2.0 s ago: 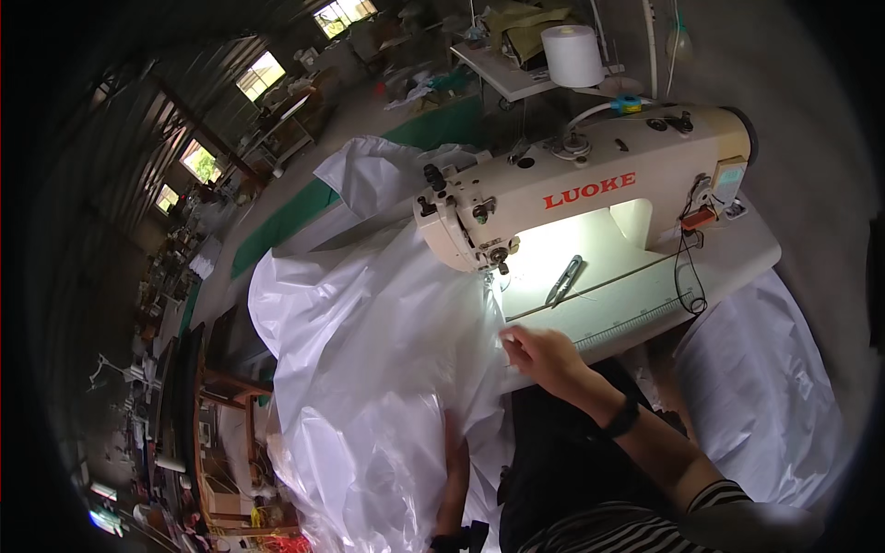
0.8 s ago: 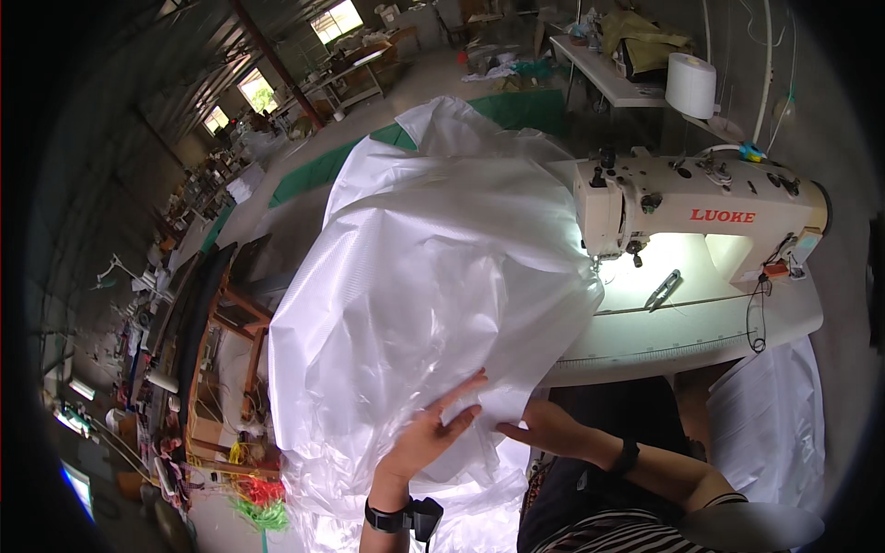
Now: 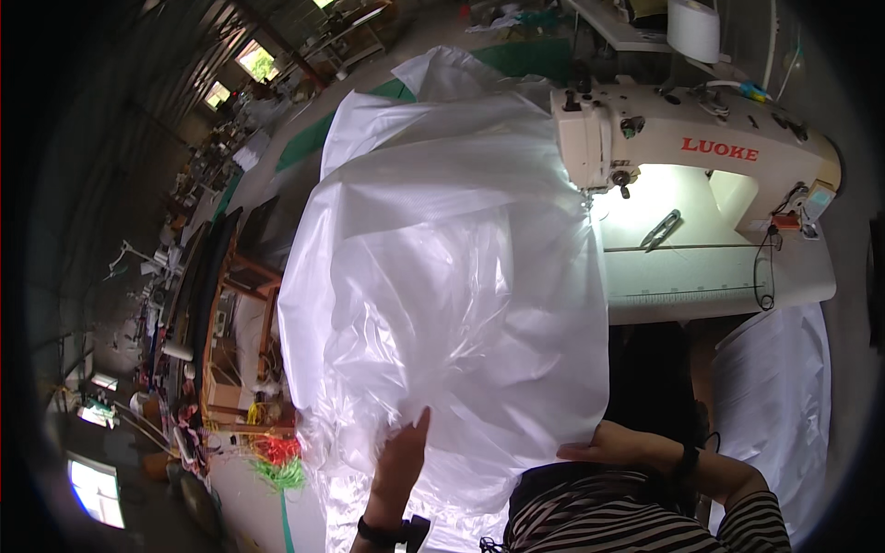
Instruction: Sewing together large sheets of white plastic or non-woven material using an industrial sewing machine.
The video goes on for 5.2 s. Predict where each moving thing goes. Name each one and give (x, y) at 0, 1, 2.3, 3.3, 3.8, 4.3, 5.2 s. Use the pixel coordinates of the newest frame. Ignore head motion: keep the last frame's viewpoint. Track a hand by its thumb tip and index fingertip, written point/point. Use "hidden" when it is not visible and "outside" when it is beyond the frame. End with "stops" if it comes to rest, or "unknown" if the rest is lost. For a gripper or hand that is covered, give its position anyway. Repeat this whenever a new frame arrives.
large white plastic sheet with clear lining: (442, 304) (445, 299) (451, 291) (461, 284) (450, 288) (465, 272) (439, 286)
left hand: (429, 435)/(436, 415) (381, 346)/(367, 310) (497, 404)/(477, 370) (424, 295)/(414, 286) (375, 310)/(338, 274) (308, 280)/(316, 234) (554, 502)/(547, 504)
right hand: (564, 453)/(562, 451) (600, 466)/(590, 470) (583, 428)/(577, 433) (596, 446)/(587, 446) (598, 398)/(593, 398) (590, 398)/(586, 399) (622, 387)/(632, 367)

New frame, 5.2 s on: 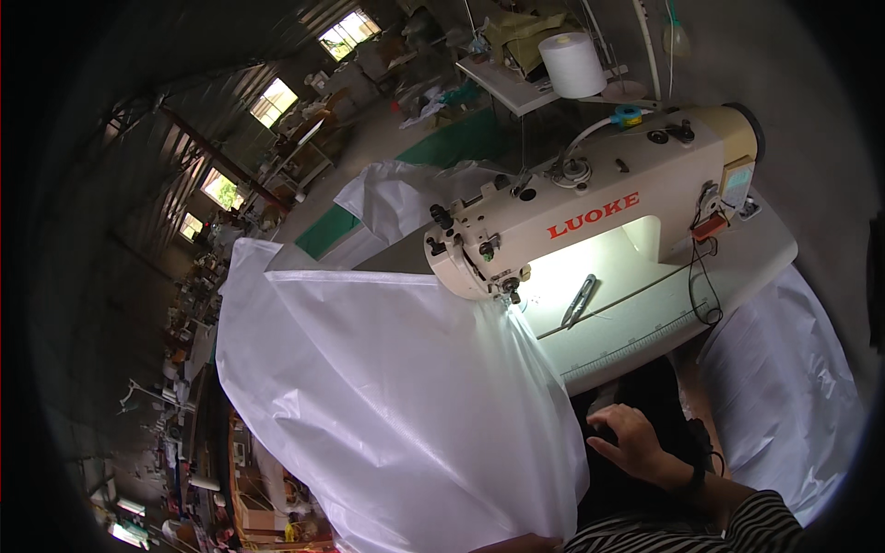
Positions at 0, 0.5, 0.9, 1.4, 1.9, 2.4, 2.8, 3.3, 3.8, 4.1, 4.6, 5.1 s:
large white plastic sheet with clear lining: (401, 408) (416, 418) (412, 421) (407, 410) (413, 415) (411, 411) (408, 401) (401, 397) stops
left hand: outside (478, 445)/(453, 411) (521, 365)/(517, 343) (528, 368)/(526, 342) (528, 368)/(529, 343) (531, 363)/(526, 342) (536, 373)/(532, 345) (515, 354)/(517, 323) (518, 353)/(521, 323) (521, 353)/(515, 318) (517, 360)/(518, 327) (506, 357)/(514, 329)
right hand: (580, 450)/(590, 428) (584, 467)/(589, 482) (586, 470)/(591, 485) (570, 491)/(557, 491) (565, 503)/(549, 477) (568, 503)/(555, 505) (558, 393)/(565, 373) (550, 357)/(549, 352) (538, 339)/(547, 335) (530, 344)/(535, 340) (526, 325)/(524, 319) (535, 369)/(528, 346)

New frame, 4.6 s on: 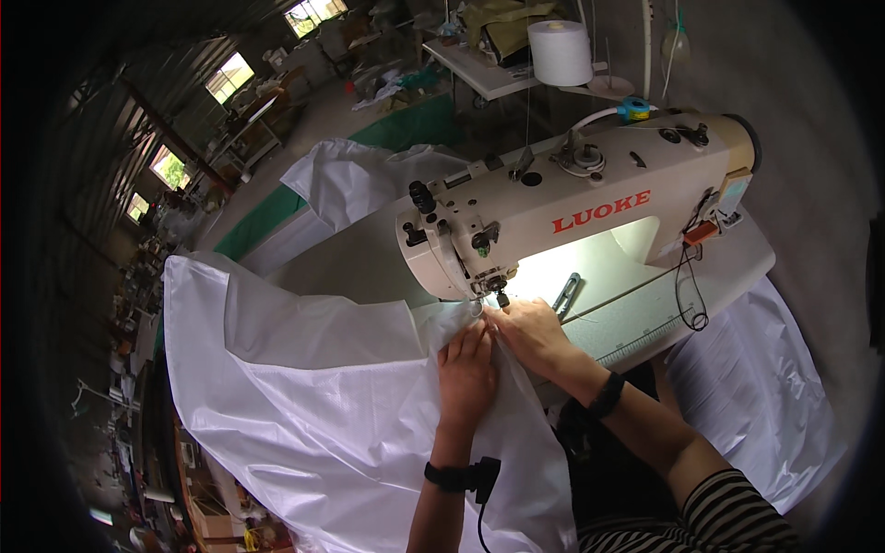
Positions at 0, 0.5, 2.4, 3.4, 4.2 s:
large white plastic sheet with clear lining: (362, 418) (365, 424) (413, 545) (380, 457) (366, 451)
right hand: (497, 326)/(495, 318) (508, 374)/(500, 349) unknown

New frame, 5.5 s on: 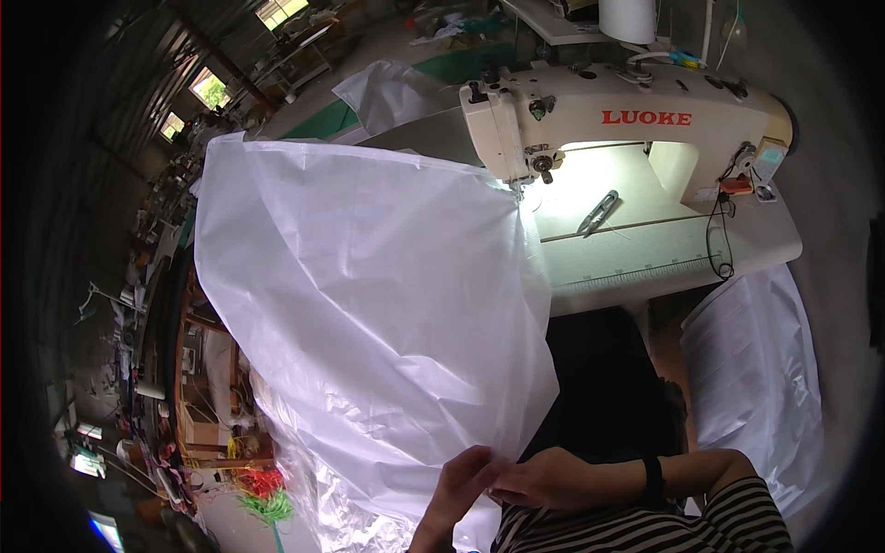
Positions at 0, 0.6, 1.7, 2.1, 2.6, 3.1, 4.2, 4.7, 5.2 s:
large white plastic sheet with clear lining: (387, 318) (389, 316) (365, 264) (370, 263) (351, 282) (373, 276) (380, 284) (392, 295) (390, 318)
left hand: (499, 471)/(500, 460) (515, 470)/(516, 464) (533, 386)/(533, 386) (542, 335)/(537, 307) (415, 354)/(378, 330) (378, 320)/(354, 295) (416, 453)/(414, 445) (449, 480)/(447, 477) (478, 504)/(475, 496)
right hand: (503, 504)/(499, 492) (547, 520)/(537, 508) (536, 308)/(537, 274) (533, 256)/(533, 234) (530, 402)/(526, 375) (577, 458)/(568, 456) (503, 407)/(501, 386) (558, 408)/(559, 408) (508, 524)/(504, 513)

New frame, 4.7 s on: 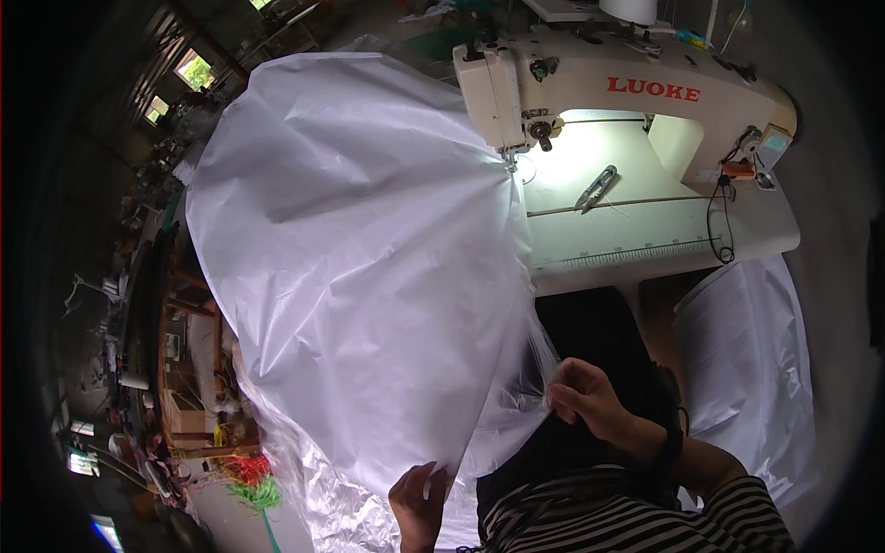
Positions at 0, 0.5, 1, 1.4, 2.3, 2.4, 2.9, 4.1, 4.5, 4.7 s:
large white plastic sheet with clear lining: (373, 270) (370, 290) (370, 294) (361, 302) (359, 278) (358, 276) (364, 274) (378, 298) (369, 300) (356, 302)
left hand: (437, 470)/(435, 467) (468, 494)/(464, 486) (459, 492)/(452, 481) (431, 488)/(425, 484) (372, 484)/(372, 481) (358, 479)/(361, 479) (344, 483)/(349, 489) (509, 524)/(507, 520) (514, 529)/(509, 523) (510, 516)/(512, 523)
right hand: (553, 393)/(553, 394) (501, 518)/(497, 505) (489, 537)/(477, 524) (475, 480)/(490, 479) (500, 427)/(500, 419) (545, 340)/(542, 329) (521, 362)/(522, 347) (550, 552)/(554, 538) (537, 549)/(529, 542) (532, 451)/(516, 433)

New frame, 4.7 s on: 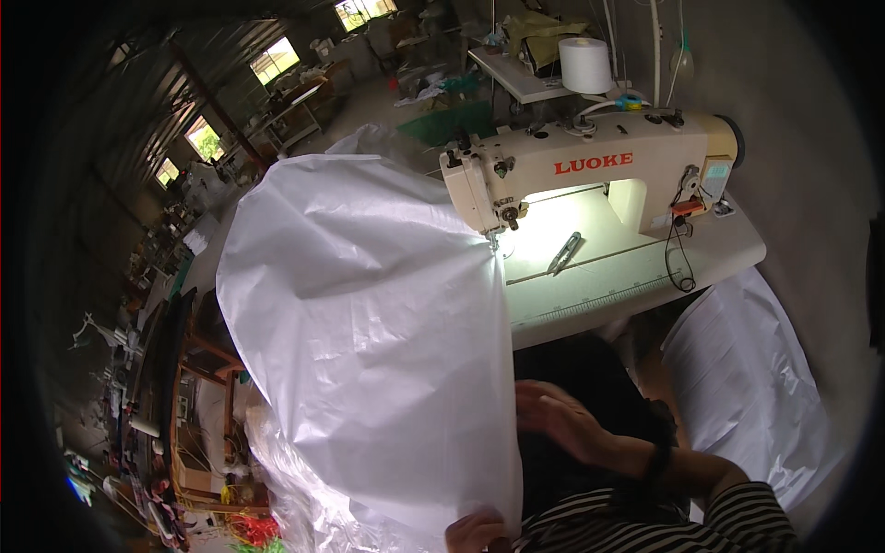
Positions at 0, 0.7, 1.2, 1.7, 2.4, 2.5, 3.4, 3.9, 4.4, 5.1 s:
large white plastic sheet with clear lining: (376, 353) (373, 315) (368, 301) (385, 302) (399, 300) (399, 301) (400, 311) (391, 320) (377, 305) (377, 305)
left hand: (512, 528)/(513, 530) (536, 491)/(535, 481) (522, 370)/(521, 371) (499, 388)/(490, 360) (517, 391)/(502, 374) (509, 390)/(494, 375) (489, 440)/(478, 435) (398, 461)/(378, 456) (370, 370)/(361, 351) (378, 312)/(373, 297)
right hand: (527, 470)/(513, 459) (529, 343)/(519, 313) (514, 310)/(508, 285) (526, 394)/(525, 376) (562, 482)/(570, 475) (562, 481)/(570, 473) (569, 376)/(566, 342) (552, 405)/(542, 371) (524, 337)/(517, 311) (514, 299)/(504, 274)

